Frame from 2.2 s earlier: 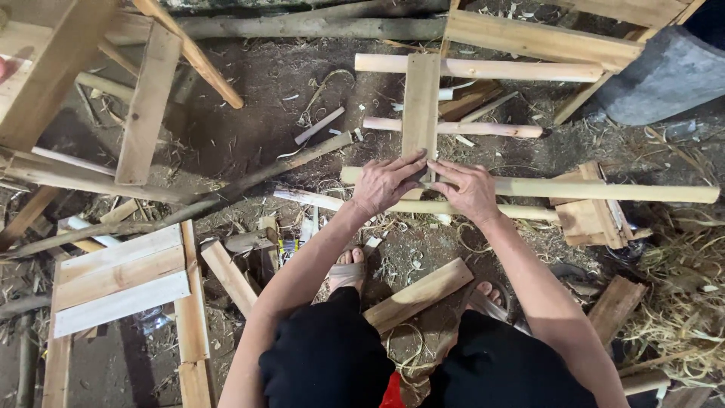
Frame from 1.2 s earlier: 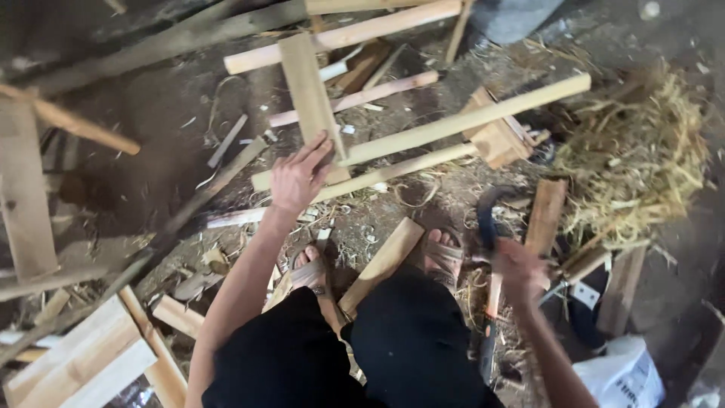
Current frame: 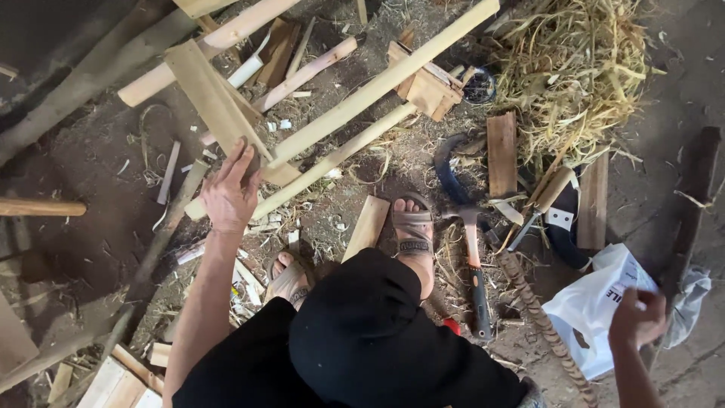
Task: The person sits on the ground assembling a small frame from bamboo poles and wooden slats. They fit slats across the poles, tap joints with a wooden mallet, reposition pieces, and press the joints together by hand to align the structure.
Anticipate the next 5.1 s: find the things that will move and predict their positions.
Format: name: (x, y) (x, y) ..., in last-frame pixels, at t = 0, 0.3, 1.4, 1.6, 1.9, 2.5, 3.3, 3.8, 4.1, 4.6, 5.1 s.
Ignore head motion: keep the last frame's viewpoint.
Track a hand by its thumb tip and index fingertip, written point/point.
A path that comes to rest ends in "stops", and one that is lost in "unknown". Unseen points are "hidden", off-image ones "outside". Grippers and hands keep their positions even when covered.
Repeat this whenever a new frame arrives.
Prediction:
small round tin of nails: (478, 86) (478, 86) (478, 86) (478, 86) (478, 86) (478, 86) (516, 88) (462, 144) (391, 159) (391, 158) (401, 161)
white printed plastic bag: (600, 306) (599, 305) (587, 260) stops
left hand: (261, 165)/(253, 150) (259, 164)/(252, 147) (260, 163)/(251, 146) (259, 163)/(253, 148) (259, 160)/(251, 142) stops
right hand: (635, 290)/(637, 292) (629, 306)/(630, 305) (567, 290)/(573, 289) (531, 191)/(529, 200) (496, 113)/(489, 119) (479, 113)/(494, 115) (525, 107)/(530, 102) (486, 160)/(485, 155) (412, 165)/(415, 164) (405, 162)/(406, 163) (414, 161)/(419, 164)

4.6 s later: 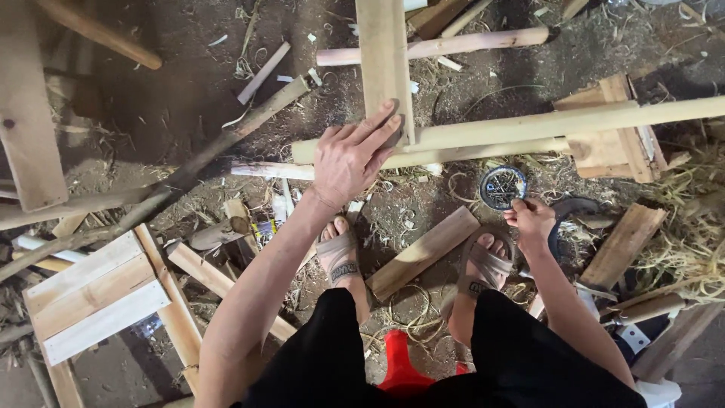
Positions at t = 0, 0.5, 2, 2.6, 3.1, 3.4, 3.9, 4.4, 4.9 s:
small metal nail: hidden hidden hidden (522, 191) (514, 194) (514, 196) (518, 197) (505, 194) (423, 148)
right hand: (514, 200)/(514, 201) (526, 205)/(528, 210) (527, 197)/(525, 194) (521, 201)/(527, 191) (514, 200)/(517, 194) (515, 201)/(515, 196) (518, 199)/(518, 196) (514, 199)/(512, 193) (428, 151)/(426, 139)

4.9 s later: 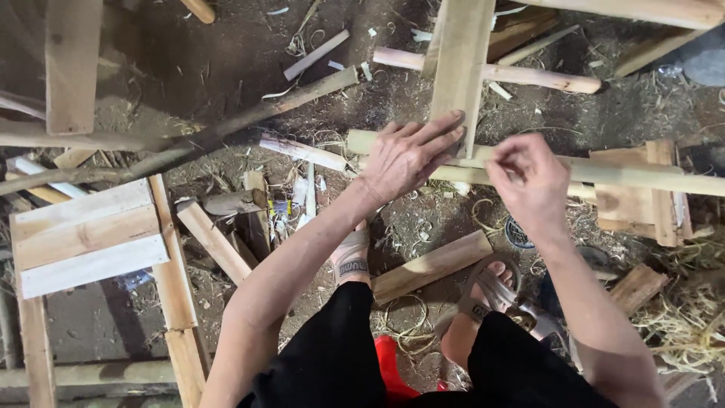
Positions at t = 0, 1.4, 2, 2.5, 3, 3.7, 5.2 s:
left hand: (448, 154)/(459, 134) (452, 147)/(452, 139) (450, 147)/(448, 143) (449, 146)/(450, 141) (449, 146)/(452, 139) (451, 142)/(459, 142) (449, 145)/(447, 147)
right hand: (493, 165)/(496, 153) (462, 146)/(461, 139) (455, 150)/(456, 148) (453, 145)/(450, 144) (453, 147)/(447, 147) (659, 324)/(655, 334) (538, 198)/(544, 199)

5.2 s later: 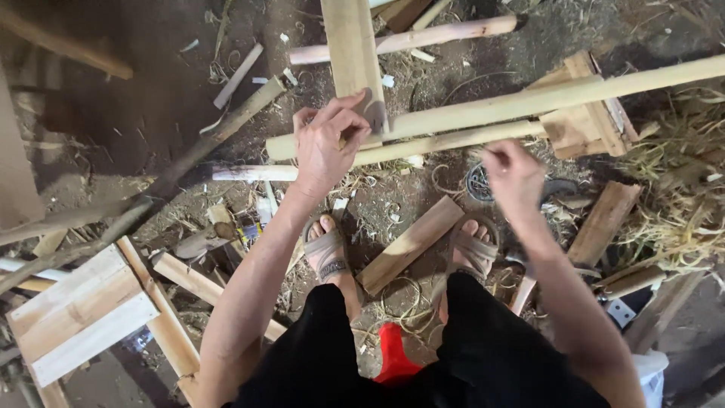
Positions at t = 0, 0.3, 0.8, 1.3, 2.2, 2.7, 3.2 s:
small metal nail: hidden hidden (504, 172) (499, 176) (357, 127) (356, 129) hidden
right hand: (478, 151)/(483, 150) (502, 177)/(508, 172) (508, 184)/(508, 181) (501, 185)/(496, 174) (362, 124)/(359, 124) stops

